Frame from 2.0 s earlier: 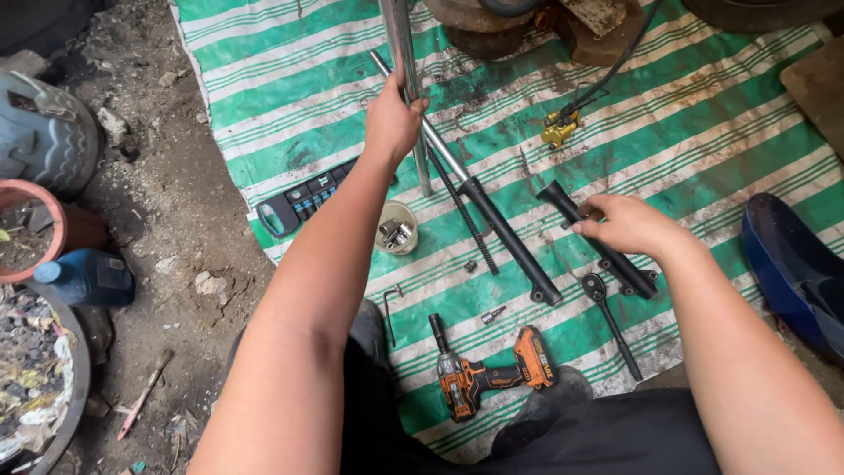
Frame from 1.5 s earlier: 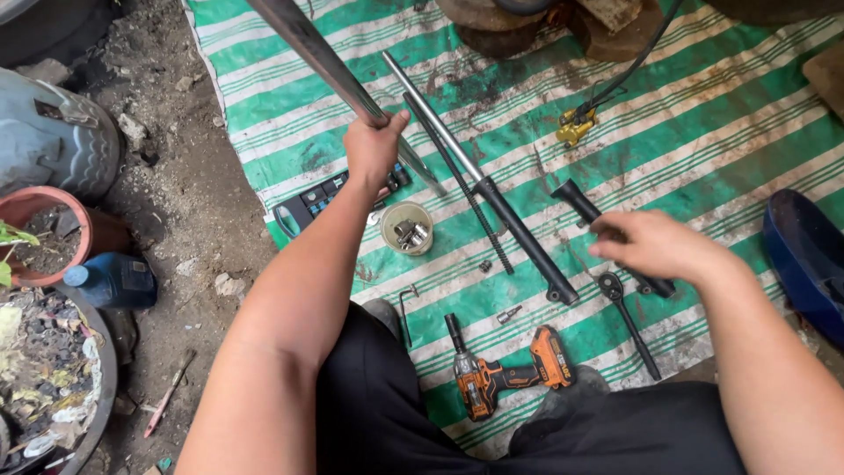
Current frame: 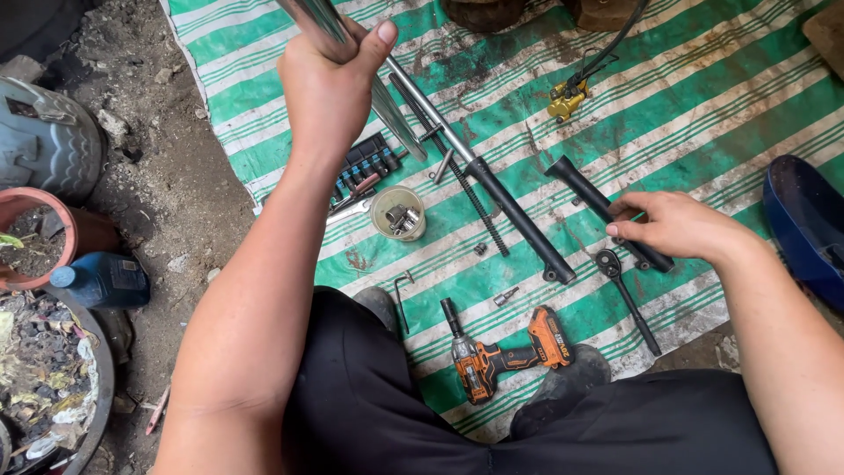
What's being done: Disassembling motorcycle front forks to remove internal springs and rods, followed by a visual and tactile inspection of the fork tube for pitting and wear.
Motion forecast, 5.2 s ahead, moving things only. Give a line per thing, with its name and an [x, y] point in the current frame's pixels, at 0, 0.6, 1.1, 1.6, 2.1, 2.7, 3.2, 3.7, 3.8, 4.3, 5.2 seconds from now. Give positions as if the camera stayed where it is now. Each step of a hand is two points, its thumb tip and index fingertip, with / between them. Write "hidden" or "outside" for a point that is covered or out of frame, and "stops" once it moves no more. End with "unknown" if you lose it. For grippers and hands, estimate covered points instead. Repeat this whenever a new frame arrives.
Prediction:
chrome inner fork tube: [346, 55] [379, 77] [368, 77] [401, 87] [376, 83] [403, 83] [385, 89] [421, 68] [422, 65] [442, 82] [546, 162]
left hand: [385, 30]/[366, 60] [412, 62]/[401, 76] [398, 54]/[393, 81] [437, 71]/[423, 85] [408, 56]/[407, 93] [437, 73]/[420, 96] [414, 105]/[400, 102] [460, 70]/[457, 82] [461, 63]/[457, 79] [476, 101]/[466, 102] [421, 62]/[449, 45]
right hand: [615, 230]/[619, 217] [614, 234]/[619, 220] [612, 235]/[614, 222] [610, 234]/[614, 221] [613, 238]/[615, 226] [611, 239]/[613, 229] [599, 241]/[602, 230] [544, 270]/[553, 222] [553, 275]/[559, 252] [571, 280]/[565, 267] [681, 292]/[664, 290]

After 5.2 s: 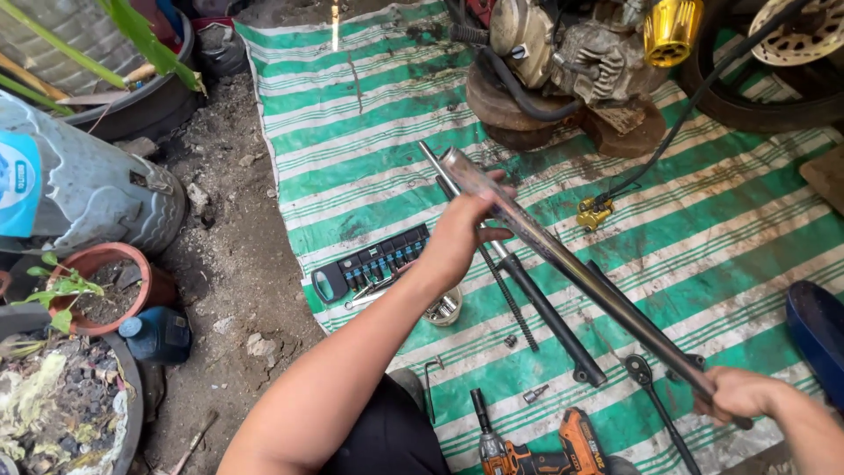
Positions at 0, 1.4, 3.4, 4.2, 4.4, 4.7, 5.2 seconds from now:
chrome inner fork tube: [580, 274] [670, 326] [645, 306] [667, 293] [675, 301] [663, 304] [664, 304]
left hand: [486, 192]/[505, 179] [554, 259]/[577, 227] [527, 238]/[531, 200] [530, 239]/[534, 190] [537, 243]/[542, 190] [547, 242]/[548, 192] [545, 246]/[541, 202]
right hand: [724, 418]/[705, 415] [810, 429]/[791, 422] [793, 417]/[771, 391] [814, 390]/[825, 384] [817, 403]/[811, 386] [800, 424]/[782, 414] [805, 414]/[784, 398]

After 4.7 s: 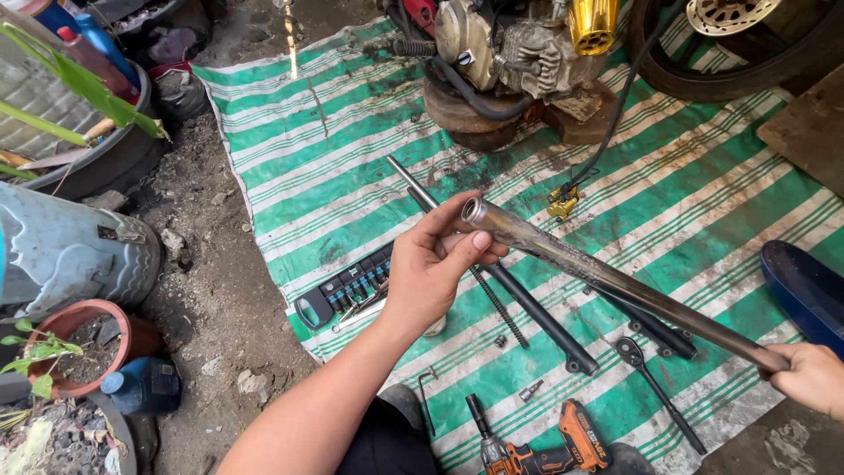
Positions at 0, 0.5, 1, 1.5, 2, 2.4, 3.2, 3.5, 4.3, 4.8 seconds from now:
chrome inner fork tube: [622, 284] [624, 283] [631, 287] [620, 279] [628, 293] [637, 351] [651, 362] [651, 365] [708, 376] [720, 391]
left hand: [482, 242]/[478, 194] [481, 246]/[473, 205] [482, 242]/[481, 205] [479, 246]/[468, 196] [507, 276]/[499, 220] [564, 369]/[561, 312] [573, 392]/[566, 334] [573, 395]/[564, 338] [746, 461]/[764, 420] outside/[804, 470]
right hand: [778, 380]/[761, 372] [783, 369]/[761, 357] [790, 363]/[776, 349] [794, 363]/[781, 341] [789, 367]/[780, 355] [718, 398]/[714, 383] [734, 406]/[723, 391] [739, 408]/[723, 391] [676, 329]/[680, 318] [671, 327]/[683, 308]

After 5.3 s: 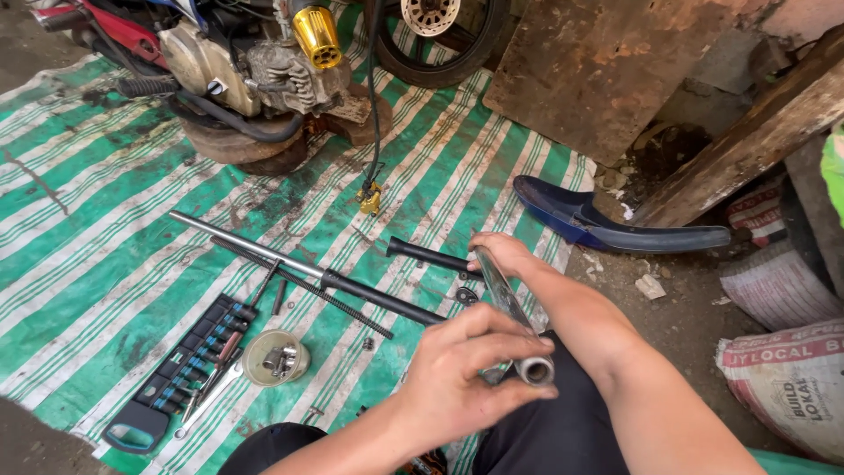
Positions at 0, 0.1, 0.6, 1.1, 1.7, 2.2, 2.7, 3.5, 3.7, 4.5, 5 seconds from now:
chrome inner fork tube: [506, 306] [487, 290] [338, 258] [320, 293] [292, 312] [272, 284] [269, 278] [264, 293] [261, 296] [262, 313] [260, 313]
plastic cup of sockets: [276, 359] [276, 359] [276, 359] [276, 359] [276, 359] [276, 359] [276, 359] [276, 359] [276, 359] [235, 400] [175, 461]
damper rod with small spring: [265, 284] [265, 284] [265, 284] [265, 284] [265, 284] [265, 284] [248, 287] [296, 341] [283, 369] [268, 384] [268, 384]
short metal sleeve: [280, 297] [280, 297] [280, 297] [280, 297] [280, 297] [280, 297] [302, 325] [338, 371] [327, 375] [289, 390] [289, 390]
left hand: [545, 389]/[543, 344] [502, 358]/[493, 309] [156, 239]/[163, 247] [387, 280]/[386, 299] [296, 304]/[293, 308] [269, 321]/[265, 312] [257, 324]/[255, 325] [330, 353]/[330, 372] [316, 385]/[313, 399] [279, 391]/[227, 417] [233, 441]/outside
right hand: [471, 270]/[472, 250] [481, 263]/[476, 251] [467, 289]/[475, 273] [431, 318]/[430, 305] [415, 354]/[421, 350] [360, 321]/[368, 320] [361, 302]/[368, 305] [354, 308]/[367, 316] [356, 324]/[369, 330] [358, 358]/[372, 357] [360, 361]/[373, 360]

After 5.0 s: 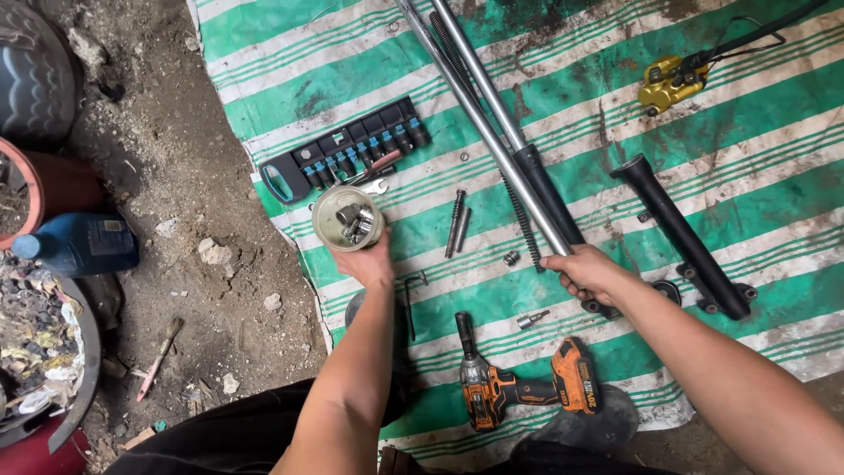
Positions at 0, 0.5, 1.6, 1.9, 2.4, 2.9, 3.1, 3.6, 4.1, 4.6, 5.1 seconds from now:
chrome inner fork tube: [485, 132] [481, 126] [488, 119] [485, 122] [479, 127] [467, 130] [456, 134] [448, 135] [433, 138] [430, 140] [451, 128]
damper rod with small spring: [455, 223] [455, 223] [455, 223] [455, 223] [455, 223] [455, 223] [455, 223] [451, 210] [430, 223] stops
short metal sleeve: [463, 230] [463, 230] [463, 230] [463, 230] [463, 230] [463, 230] [463, 230] [458, 223] [440, 234] [438, 231] [443, 225]
left hand: [391, 231]/[335, 240] [449, 199]/[444, 192] [448, 191]/[444, 181] [462, 184]/[458, 171] [456, 187]/[448, 179] [432, 224]/[424, 210] [445, 223]/[434, 206] [462, 235]/[443, 223] [445, 246]/[424, 238] [444, 244]/[420, 239] [463, 253]/[451, 241]
right hand: [545, 261]/[556, 269] [548, 267]/[554, 272] [553, 266]/[559, 273] [548, 271]/[554, 278] [534, 275]/[542, 283] [518, 271]/[532, 269] [497, 282]/[512, 277] [502, 279]/[514, 273] [479, 276]/[493, 272] [475, 282]/[488, 280] [563, 270]/[568, 270]

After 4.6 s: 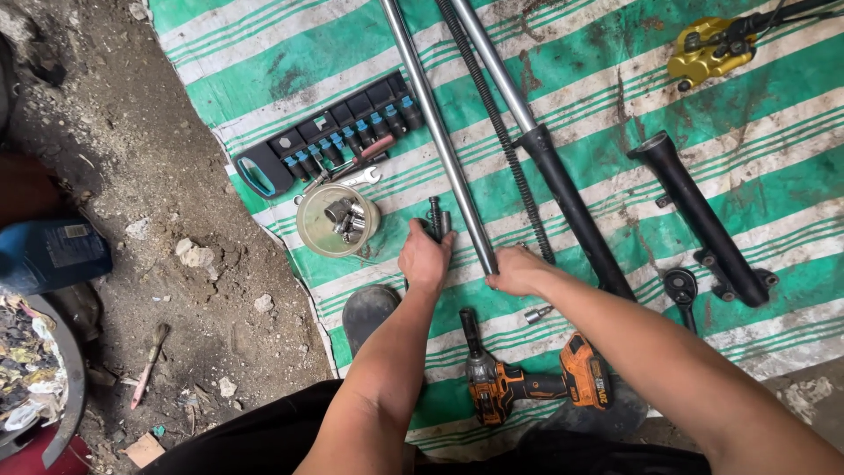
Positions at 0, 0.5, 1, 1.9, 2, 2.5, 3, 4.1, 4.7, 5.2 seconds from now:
chrome inner fork tube: [437, 129] [461, 111] stops
chrome inner fork tube: [491, 55] [491, 55] [491, 55] [491, 55] [491, 55] [491, 55] [491, 55] [555, 119] [559, 154] [559, 139]
black outer fork leg: [578, 214] [581, 213] [590, 210] [601, 216] [607, 217] [607, 217] [608, 210] [708, 377] outside outside
damper rod with small spring: [435, 219] [441, 215] [460, 235] stops
short metal sleeve: [446, 224] [452, 220] [472, 240] stops
left hand: [452, 236]/[425, 229] [473, 246]/[459, 232] [526, 243]/[524, 230] [507, 260]/[505, 254] [526, 280]/[525, 278] [555, 299]/[550, 287] [587, 253]/[579, 251] [574, 150]/[579, 163] [557, 148]/[565, 158] [553, 142]/[565, 146]
right hand: [487, 279]/[500, 275] [583, 264]/[588, 261] [590, 291]/[591, 290] [616, 289]/[619, 283] [630, 284]/[637, 279] [646, 258]/[654, 246] [592, 224]/[613, 204] [664, 362]/[682, 332] outside outside

